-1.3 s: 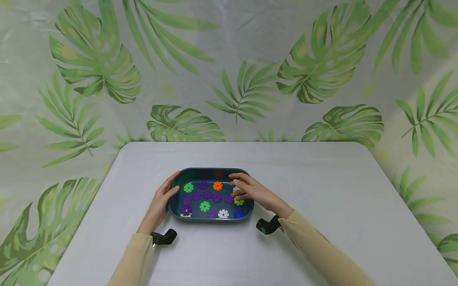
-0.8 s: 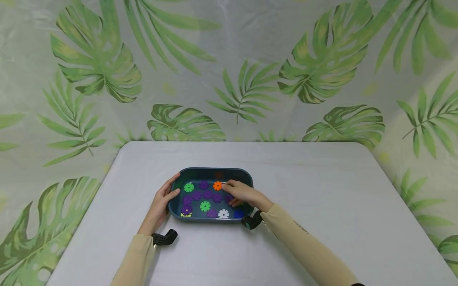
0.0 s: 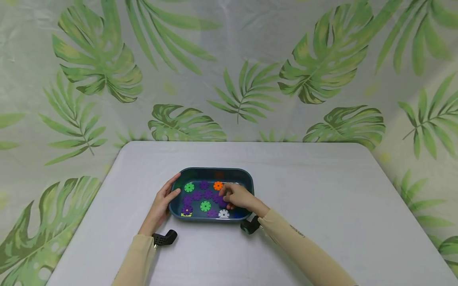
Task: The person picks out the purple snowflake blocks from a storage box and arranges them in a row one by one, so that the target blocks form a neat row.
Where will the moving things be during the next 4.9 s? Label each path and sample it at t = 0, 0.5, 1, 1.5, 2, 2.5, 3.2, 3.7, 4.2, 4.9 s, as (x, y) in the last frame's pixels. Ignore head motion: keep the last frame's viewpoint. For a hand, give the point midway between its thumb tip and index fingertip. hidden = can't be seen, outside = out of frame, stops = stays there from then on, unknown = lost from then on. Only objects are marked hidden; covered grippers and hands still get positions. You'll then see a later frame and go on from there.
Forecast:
purple snowflake block: (224, 203) (237, 188) (266, 187) stops
purple snowflake block: (213, 213) (213, 213) (213, 213) (213, 213) (213, 213) (213, 213) (212, 214) (221, 200) (267, 184) (279, 190)
right hand: (225, 196) (242, 183) (271, 183) (271, 183) (234, 184) (213, 208) (215, 210) (224, 194) (271, 181) (283, 184)

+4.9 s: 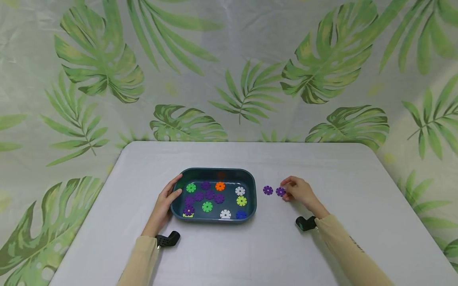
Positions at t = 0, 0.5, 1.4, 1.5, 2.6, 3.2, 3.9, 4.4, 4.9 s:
purple snowflake block: (219, 198) (219, 198) (219, 200) (221, 200) (290, 186) (294, 192) stops
right hand: (285, 185) (244, 179) (221, 195) (222, 196) (292, 182) (295, 182) (225, 179) (211, 188) (212, 192)

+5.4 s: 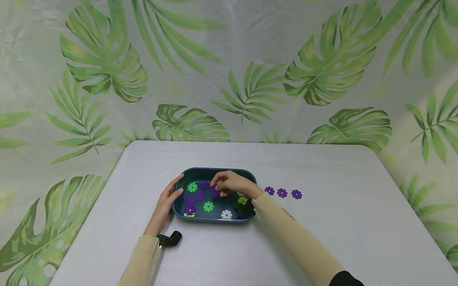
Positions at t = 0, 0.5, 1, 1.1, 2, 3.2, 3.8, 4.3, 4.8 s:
purple snowflake block: (215, 191) (251, 182) (304, 186) (308, 189) hidden (310, 195) stops
purple snowflake block: (200, 195) (200, 195) (200, 195) (200, 195) (200, 195) (199, 197) (204, 192) (230, 177) (282, 175)
right hand: (217, 187) (254, 176) (306, 182) (311, 185) (272, 175) (201, 191) (206, 189) (232, 173) (284, 171)

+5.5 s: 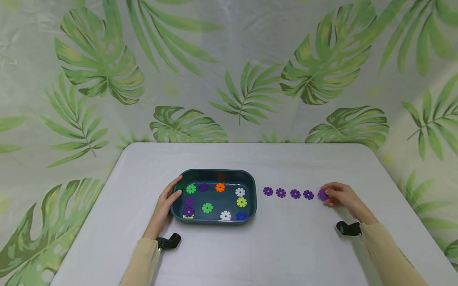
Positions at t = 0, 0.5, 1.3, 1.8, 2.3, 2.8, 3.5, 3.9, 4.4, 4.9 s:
purple snowflake block: (203, 187) (203, 187) (203, 187) (203, 187) (206, 194) (209, 198) (236, 180) (284, 181) (335, 197) (337, 198)
right hand: (325, 189) (311, 179) (220, 177) (204, 184) (206, 192) (209, 194) (237, 175) (285, 176) (336, 191) (337, 189)

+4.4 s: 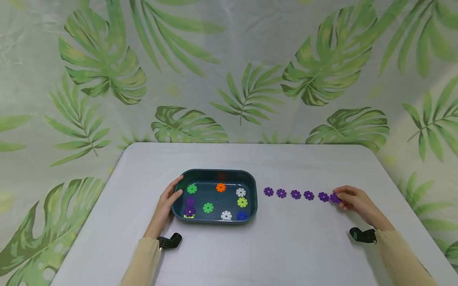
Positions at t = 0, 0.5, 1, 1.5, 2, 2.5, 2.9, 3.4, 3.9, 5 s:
right hand: (337, 192) (337, 190) (282, 178) (219, 185) (193, 202) (192, 205) stops

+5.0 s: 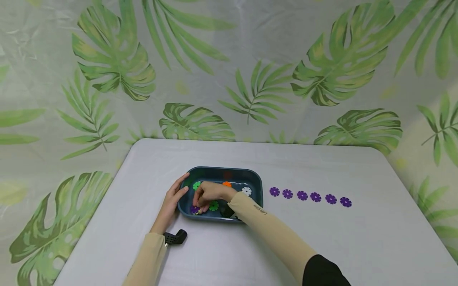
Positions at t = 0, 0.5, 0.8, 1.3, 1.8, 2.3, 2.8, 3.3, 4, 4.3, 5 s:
purple snowflake block: (195, 210) (196, 206) (196, 204) (205, 198) (252, 181) (322, 183) (361, 203) stops
right hand: (200, 205) (199, 202) (199, 200) (208, 192) (253, 175) (323, 178) (361, 198) (349, 188) (243, 177) (214, 186) (199, 200)

